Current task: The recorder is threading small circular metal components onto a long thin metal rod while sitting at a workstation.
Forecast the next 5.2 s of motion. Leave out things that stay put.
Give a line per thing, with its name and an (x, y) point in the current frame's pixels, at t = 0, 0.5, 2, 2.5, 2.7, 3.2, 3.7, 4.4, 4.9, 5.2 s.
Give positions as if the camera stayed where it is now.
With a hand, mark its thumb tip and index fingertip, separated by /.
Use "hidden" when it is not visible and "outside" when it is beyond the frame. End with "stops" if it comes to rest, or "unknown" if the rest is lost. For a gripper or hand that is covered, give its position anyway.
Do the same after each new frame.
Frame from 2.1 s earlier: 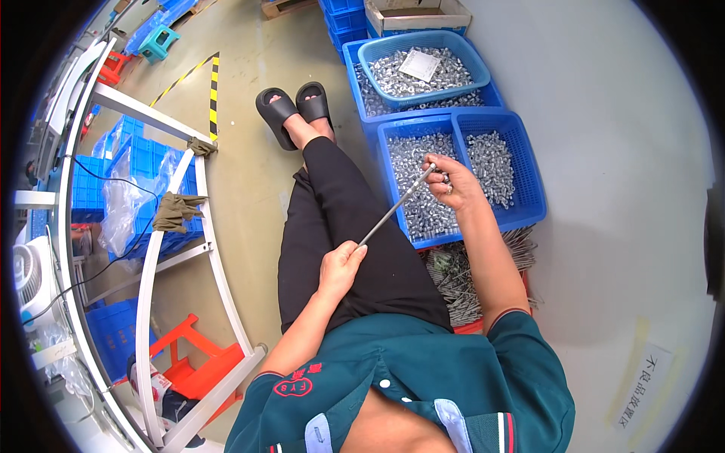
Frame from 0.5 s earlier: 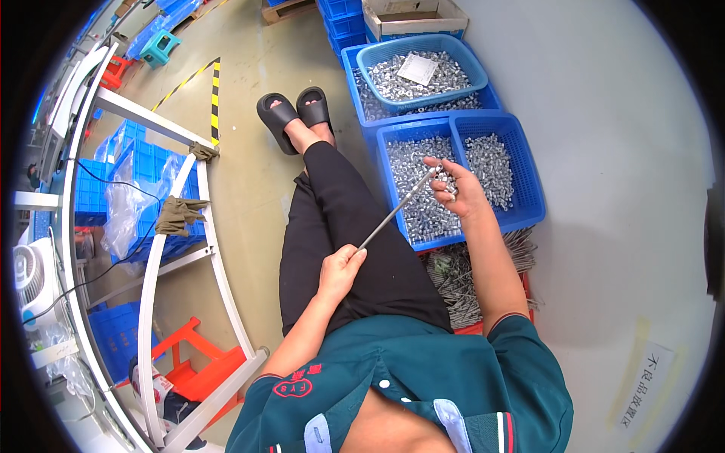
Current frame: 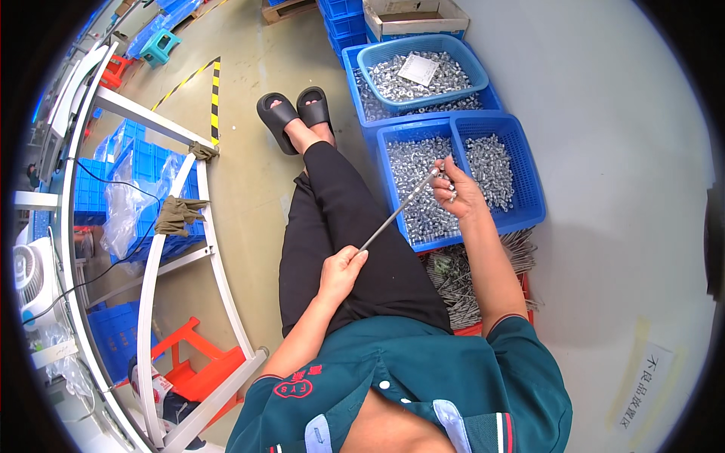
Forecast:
long thin metal rod: (398, 212) (398, 212) (414, 185) (400, 199) (399, 209) (397, 213) stops
handful of small metal rings: (449, 187) (456, 188) (420, 225) (436, 201) (440, 199) (442, 196) stops
left hand: (365, 254)/(359, 262) (365, 253)/(359, 260) (386, 225)/(380, 244) (372, 243)/(366, 262) (369, 251)/(362, 270) unknown
right hand: (448, 158)/(437, 164) (438, 163)/(435, 168) (398, 211)/(390, 211) (433, 182)/(424, 186) (437, 177)/(429, 183) (440, 175)/(430, 178) (442, 174)/(430, 175) (443, 169)/(434, 168) stops

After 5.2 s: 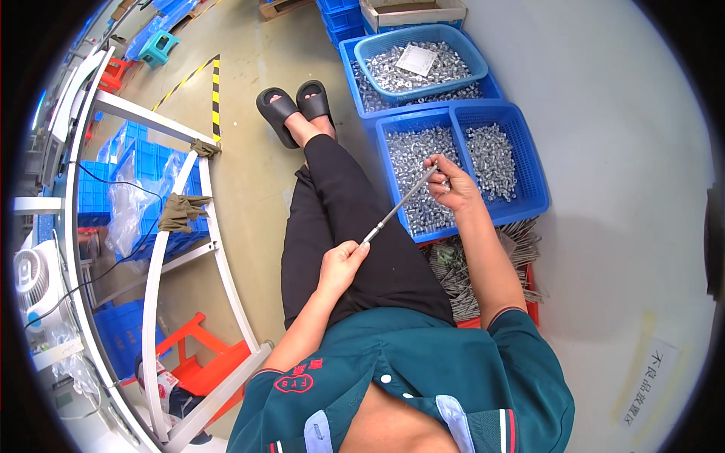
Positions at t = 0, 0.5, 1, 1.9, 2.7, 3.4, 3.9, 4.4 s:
long thin metal rod: (399, 206) (400, 199) (400, 195) (397, 183) (400, 201) (404, 179) (400, 202) (399, 199)
handful of small metal rings: (444, 182) (445, 177) (445, 175) (436, 189) (445, 180) (434, 193) (456, 173) (453, 177)
left hand: (366, 245)/(355, 262) (371, 237)/(360, 255) (373, 235)/(362, 254) (369, 230)/(358, 251) (367, 245)/(357, 262) (375, 224)/(363, 244) (366, 245)/(356, 262) (364, 243)/(355, 258)
right hand: (442, 156)/(435, 158) (434, 152)/(435, 150) (438, 148)/(431, 152) (433, 170)/(422, 170) (445, 156)/(436, 154) (419, 172)/(409, 169) (449, 155)/(450, 145) (445, 157)/(447, 149)

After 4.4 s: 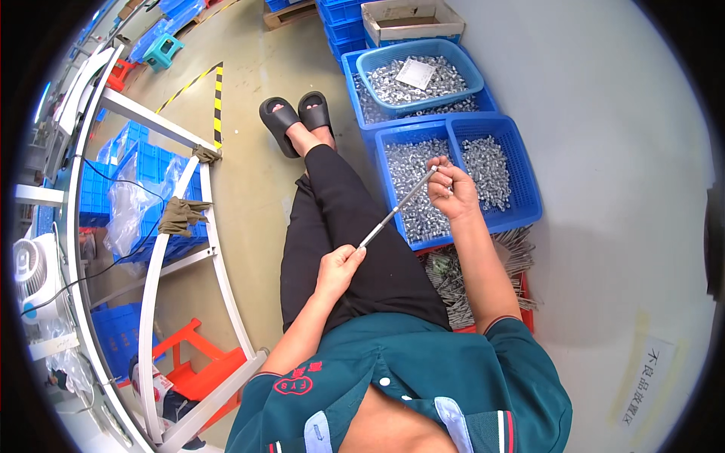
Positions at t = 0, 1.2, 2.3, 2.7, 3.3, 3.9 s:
long thin metal rod: (397, 208) (393, 194) (412, 226) (425, 225) (424, 209) (414, 205)
handful of small metal rings: (449, 187) (433, 191) (465, 186) (475, 190) (478, 185) (480, 174)
left hand: (363, 250)/(353, 265) (364, 238)/(357, 257) (371, 273)/(362, 291) (382, 270)/(374, 287) (385, 255)/(378, 274) (372, 253)/(362, 270)
right hand: (442, 168)/(444, 159) (430, 171)/(418, 169) (465, 159)/(455, 160) (484, 153)/(470, 160) (487, 147)/(473, 152) (475, 138)/(460, 141)

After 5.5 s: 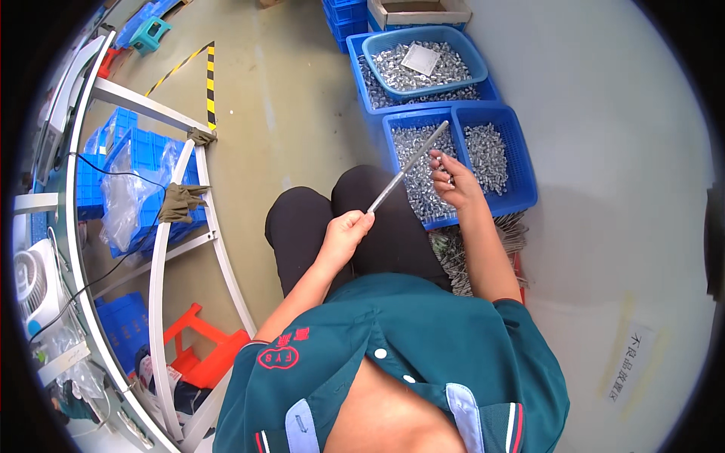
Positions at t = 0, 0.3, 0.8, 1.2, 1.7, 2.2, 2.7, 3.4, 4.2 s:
handful of small metal rings: (445, 176) (453, 169) (466, 166) (455, 172) (447, 175) (441, 173) (454, 163) (453, 166) (451, 169)
left hand: (371, 214)/(364, 235) (371, 218)/(362, 236) (374, 221)/(365, 239) (383, 215)/(376, 235) (383, 206)/(374, 227) (374, 218)/(368, 236) (376, 220)/(367, 238) (381, 218)/(372, 237) (377, 211)/(371, 231)
right hand: (442, 156)/(434, 154) (453, 148)/(442, 149) (464, 136)/(450, 134) (449, 141)/(436, 141) (446, 151)/(437, 155) (441, 157)/(430, 159) (457, 139)/(442, 140) (463, 128)/(452, 127) (447, 151)/(438, 151)

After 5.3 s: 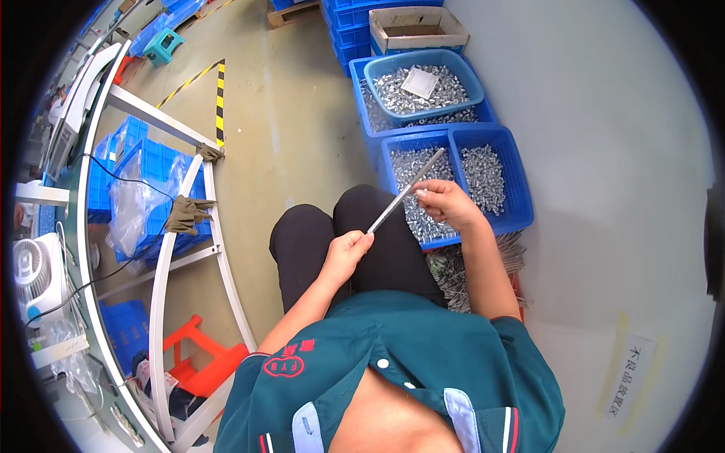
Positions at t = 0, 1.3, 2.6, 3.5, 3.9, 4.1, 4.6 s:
right hand: (423, 187)/(415, 189) (451, 150)/(450, 156) (463, 156)/(454, 153) (457, 153)/(449, 153) (434, 175)/(421, 174) (437, 180)/(433, 180) (460, 147)/(447, 153)

